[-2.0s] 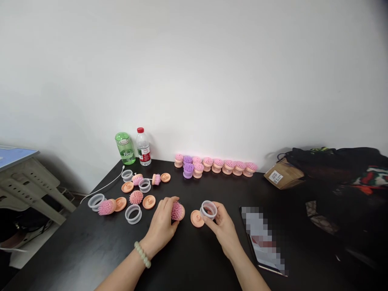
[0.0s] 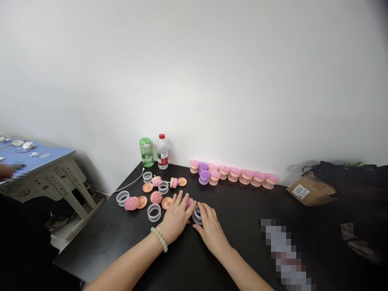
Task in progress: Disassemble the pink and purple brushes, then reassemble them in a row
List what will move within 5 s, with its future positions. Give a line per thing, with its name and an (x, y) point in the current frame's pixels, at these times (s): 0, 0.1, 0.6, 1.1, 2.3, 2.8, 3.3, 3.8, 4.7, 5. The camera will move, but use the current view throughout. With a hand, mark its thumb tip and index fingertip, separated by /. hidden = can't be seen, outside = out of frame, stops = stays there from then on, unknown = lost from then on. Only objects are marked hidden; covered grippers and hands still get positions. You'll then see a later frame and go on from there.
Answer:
pink brush head: (190, 202) (187, 196) (176, 191) stops
clear plastic ring: (198, 215) (194, 207) (187, 194) stops
pink brush head: (215, 175) (215, 175) (215, 175) (216, 180) (206, 225) stops
left hand: (185, 217)/(197, 202) (183, 209)/(193, 196) (182, 211)/(190, 190) (184, 211)/(195, 198) (200, 229)/(202, 218) (198, 226)/(202, 219) stops
right hand: (198, 223)/(195, 202) (194, 214)/(192, 196) (199, 192)/(202, 178) (214, 183)/(214, 178) (199, 239)/(205, 209) (201, 233)/(202, 214) (202, 236)/(203, 214) (202, 238)/(204, 214) (202, 234)/(205, 211) (201, 237)/(206, 210)

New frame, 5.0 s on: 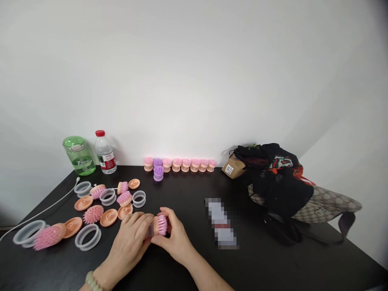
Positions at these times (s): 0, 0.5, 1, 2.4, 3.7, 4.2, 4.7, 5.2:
pink brush head: (161, 225) (161, 225) (172, 214) (178, 214) (49, 264) (57, 246) stops
clear plastic ring: (151, 228) (150, 227) (138, 221) (154, 223) hidden (31, 283) (36, 272) (36, 272)
peach round lid: hidden hidden (148, 217) (192, 198) (74, 274) (69, 261) stops
left hand: (151, 230)/(156, 220) (150, 229)/(155, 218) (141, 223)/(144, 212) (146, 234)/(160, 219) (54, 275)/(61, 244) (17, 272)/(24, 244) (147, 221)/(149, 205) (139, 222)/(142, 210)
right hand: (154, 241)/(159, 211) (156, 241)/(158, 212) (172, 221)/(169, 206) (189, 199)/(194, 197) outside/(66, 282) (94, 270)/(84, 264) (162, 185)/(163, 173) (155, 180)/(155, 173)

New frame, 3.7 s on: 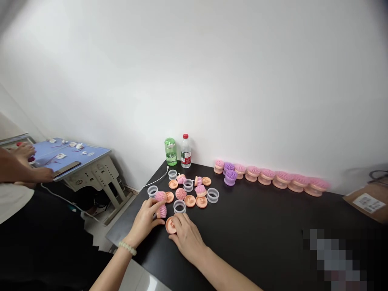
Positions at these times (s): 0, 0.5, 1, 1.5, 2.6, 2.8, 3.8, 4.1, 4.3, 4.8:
pink brush head: (161, 211) (164, 203) stops
peach round lid: (172, 226) (169, 215) stops
purple brush head: (231, 175) (231, 175) (231, 175) (229, 178) (235, 223) (233, 224) (235, 223) stops
purple round lid: (230, 182) (230, 182) (230, 182) (226, 185) (215, 225) (214, 225) (214, 222) stops
left hand: (164, 219)/(167, 202) (153, 206)/(154, 194) (230, 213)/(231, 200) (218, 211)/(221, 202) (236, 230)/(227, 220) (232, 232)/(224, 220) (233, 229)/(226, 216) (232, 227)/(226, 215) stops
right hand: (172, 236)/(170, 227) (184, 230)/(180, 221) (236, 188)/(238, 176) (228, 181)/(228, 174) (224, 227)/(233, 220) (224, 229)/(230, 217) (227, 230)/(231, 213) (228, 229)/(232, 209) stops

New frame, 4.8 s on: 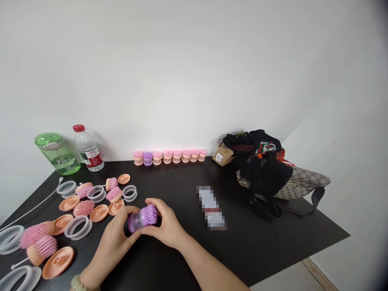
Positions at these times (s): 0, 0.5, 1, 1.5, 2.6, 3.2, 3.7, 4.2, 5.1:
purple brush head: (149, 215) (149, 216) (149, 218) (144, 235) (142, 244) (157, 213) (163, 204) stops
clear plastic ring: (138, 221) (138, 221) (138, 226) (130, 245) (128, 249) (123, 235) (132, 225) (136, 222) (132, 224)
purple round lid: (131, 224) (132, 225) (131, 231) (120, 256) (118, 258) (115, 249) (141, 227) (146, 221) (144, 227)
left hand: (145, 225)/(138, 213) (144, 224)/(140, 214) (147, 232)/(144, 217) (131, 231)/(143, 227) (128, 234)/(138, 235) (118, 231)/(128, 233) (138, 230)/(139, 214) (141, 232)/(140, 213) (131, 211)/(136, 223)
right hand: (139, 234)/(144, 203) (139, 232)/(146, 206) (137, 241)/(144, 209) (134, 267)/(136, 228) (142, 243)/(143, 260) (150, 223)/(157, 204) (156, 211)/(158, 195) (136, 235)/(140, 210) (149, 227)/(135, 230)

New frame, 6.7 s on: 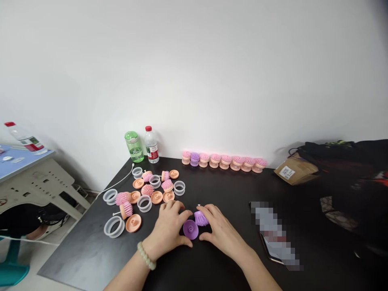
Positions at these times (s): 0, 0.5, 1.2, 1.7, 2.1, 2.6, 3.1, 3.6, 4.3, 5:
peach round lid: (169, 196) (169, 196) (169, 196) (169, 196) (169, 196) (165, 195) (161, 185) stops
purple brush head: (201, 217) (180, 218) (170, 212) (169, 212) (169, 212) (157, 208) (152, 195) stops
clear plastic ring: hidden hidden (139, 214) (141, 206) stops
purple round lid: (190, 230) (174, 226) (163, 222) (154, 219) (154, 219) (153, 223) (151, 209) stops
pink brush head: (259, 163) (259, 163) (259, 163) (259, 163) (258, 160) (262, 175) (237, 207) (205, 214) (212, 220) (218, 224)
clear plastic ring: hidden hidden hidden hidden hidden (256, 179) (228, 210) (196, 216) (199, 222) (205, 223)
peach round lid: (257, 170) (257, 170) (257, 170) (256, 174) (254, 177) (253, 181) (223, 214) hidden hidden (196, 222)
left hand: (191, 249)/(193, 212) (172, 236)/(182, 209) (163, 234)/(175, 206) (195, 234)/(210, 216) (197, 226)/(200, 211) (190, 211)/(190, 187) (186, 196)/(186, 181) (203, 221)/(200, 213) (204, 225)/(205, 215) (210, 236)/(198, 212)
right hand: (204, 235)/(194, 208) (189, 242)/(180, 207) (194, 217)/(187, 197) (236, 174)/(236, 164) (254, 162)/(257, 158) (255, 174)/(262, 167) (232, 211)/(235, 193) (203, 222)/(203, 204) (205, 233)/(206, 209) (208, 238)/(208, 215)

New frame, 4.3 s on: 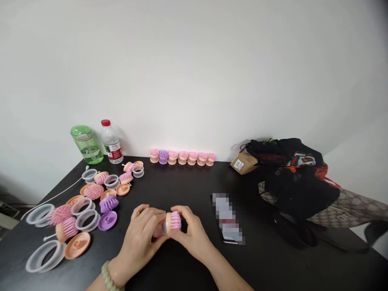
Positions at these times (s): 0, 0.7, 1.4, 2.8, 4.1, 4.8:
pink brush head: (174, 222) (176, 225) (174, 233) (170, 216) stops
clear plastic ring: (162, 226) (167, 227) (167, 226) (154, 219) (165, 228) (154, 215)
peach round lid: hidden (155, 228) (156, 223) (159, 225) (172, 228) (189, 209)
left hand: (167, 228)/(168, 218) (171, 240)/(160, 216) (159, 233)/(166, 212) (167, 238)/(160, 212) (168, 244)/(167, 216) (154, 214)/(154, 211)
right hand: (168, 236)/(171, 210) (170, 241)/(171, 217) (180, 233)/(172, 225) (168, 233)/(170, 210) (167, 248)/(171, 209) (190, 212)/(191, 200)

